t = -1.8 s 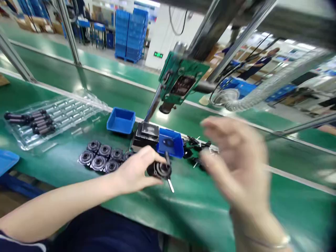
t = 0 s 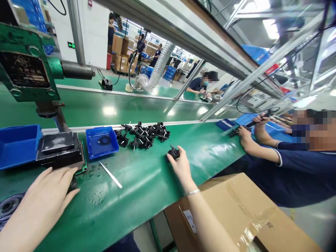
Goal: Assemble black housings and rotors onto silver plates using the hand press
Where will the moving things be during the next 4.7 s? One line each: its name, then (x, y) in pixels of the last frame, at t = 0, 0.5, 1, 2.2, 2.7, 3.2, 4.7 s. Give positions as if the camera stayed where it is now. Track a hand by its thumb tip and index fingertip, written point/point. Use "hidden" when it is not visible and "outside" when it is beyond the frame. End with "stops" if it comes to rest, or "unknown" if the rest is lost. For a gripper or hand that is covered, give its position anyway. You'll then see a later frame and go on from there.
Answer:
assembled black pump housing: (174, 153) (200, 137) stops
black housing with silver plate: (71, 183) (88, 202) (91, 218) (88, 226) (85, 230) (84, 234) (47, 144)
black cover with white shaft: hidden hidden (155, 154) (90, 218) (89, 221) (93, 223) (45, 135)
left hand: (80, 185)/(82, 170) (95, 208)/(98, 187) (96, 231)/(89, 198) (98, 239)/(89, 201) (97, 238)/(88, 204) (96, 238)/(95, 217) (56, 151)/(44, 134)
right hand: (170, 153)/(179, 146) (163, 140)/(160, 139) (155, 155)/(152, 150) (92, 223)/(85, 218) (90, 227)/(88, 203) (92, 228)/(91, 205) unknown

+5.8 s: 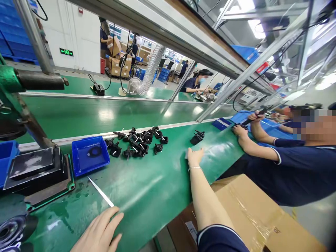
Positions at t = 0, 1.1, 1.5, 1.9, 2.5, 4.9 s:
black cover with white shaft: hidden (152, 163) (109, 190) (88, 193) (70, 230) (21, 170)
right hand: (190, 143)/(195, 143) (148, 161)/(152, 155) (102, 188)/(107, 186) (78, 192)/(82, 187) (56, 244)/(50, 240) unknown

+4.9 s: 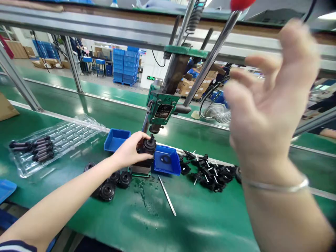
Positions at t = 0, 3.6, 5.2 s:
black cover with white shaft: hidden (256, 192) (150, 195)
left hand: (153, 159)/(150, 142) (132, 191)/(140, 175) (151, 208)/(153, 192)
right hand: (233, 87)/(271, 30) (260, 186)/(249, 182) (150, 199)/(151, 184)

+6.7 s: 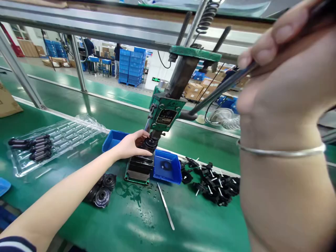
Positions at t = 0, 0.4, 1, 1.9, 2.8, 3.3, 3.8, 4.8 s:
black housing with silver plate: (147, 147) (149, 147) (150, 215) (150, 217) (334, 245) outside stops
black housing with silver plate: (102, 197) (102, 197) (102, 197) (102, 197) (102, 197) (102, 197) (111, 209) (139, 209)
black cover with white shaft: (151, 141) (153, 142) (159, 213) (159, 214) outside outside stops
black cover with white shaft: hidden hidden hidden hidden hidden (260, 203) (230, 202) (146, 199)
left hand: (152, 157)/(150, 141) (150, 157)/(148, 140) (159, 231)/(160, 211) (157, 229)/(160, 211) (157, 224)/(162, 209) (138, 229)/(146, 218) (111, 216)/(117, 195) (144, 223)/(143, 188)

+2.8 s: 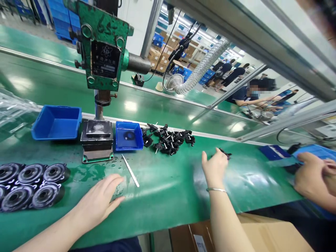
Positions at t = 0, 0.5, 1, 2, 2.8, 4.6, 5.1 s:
press lever with red knob: (134, 24) (134, 24) (134, 24) hidden hidden outside (150, 28)
black housing with silver plate: (220, 155) (241, 150) stops
black housing with silver plate: (47, 195) (47, 195) (60, 210) (98, 193) (97, 194) (87, 127) (80, 136)
black cover with white shaft: (226, 154) (245, 150) stops
black cover with white shaft: hidden (192, 145) (177, 151) (98, 183) (99, 185) (88, 118) (83, 130)
left hand: (120, 196)/(124, 181) (99, 212)/(105, 199) (63, 217)/(62, 193) (106, 203)/(99, 170) (106, 203)/(102, 176) (97, 135)/(94, 115) (97, 146)/(91, 125)
right hand: (203, 150)/(215, 148) (194, 138)/(194, 144) unknown

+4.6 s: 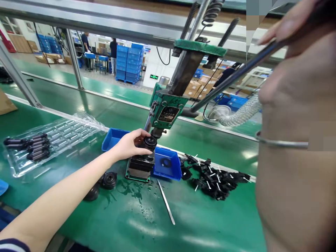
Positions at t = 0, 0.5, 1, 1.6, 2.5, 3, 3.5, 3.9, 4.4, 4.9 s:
press lever with red knob: (252, 64) (208, 87) (208, 87) (208, 87) (208, 87) (208, 87) hidden hidden hidden hidden
black housing with silver plate: (146, 146) (144, 153) (226, 195) outside hidden hidden hidden hidden hidden hidden
black housing with silver plate: (109, 180) (109, 180) (109, 180) (109, 180) (128, 192) (140, 200) (142, 202) (141, 203) stops
black cover with white shaft: (150, 141) (149, 149) (232, 197) outside hidden hidden hidden hidden hidden hidden
black cover with white shaft: hidden hidden hidden hidden hidden (168, 191) (154, 188) (149, 192) (151, 194) (146, 200)
left hand: (152, 155)/(150, 138) (152, 163)/(149, 146) (179, 215)/(185, 199) (178, 226)/(188, 220) (122, 192)/(133, 179) (144, 214)/(151, 188) (146, 217)/(145, 183) (146, 217)/(145, 182) (147, 218)/(147, 183) (147, 218)/(147, 186)
right hand: (334, 61)/(324, 81) (270, 74)/(324, 5) (218, 196)/(232, 187) (260, 185)/(270, 184) unknown

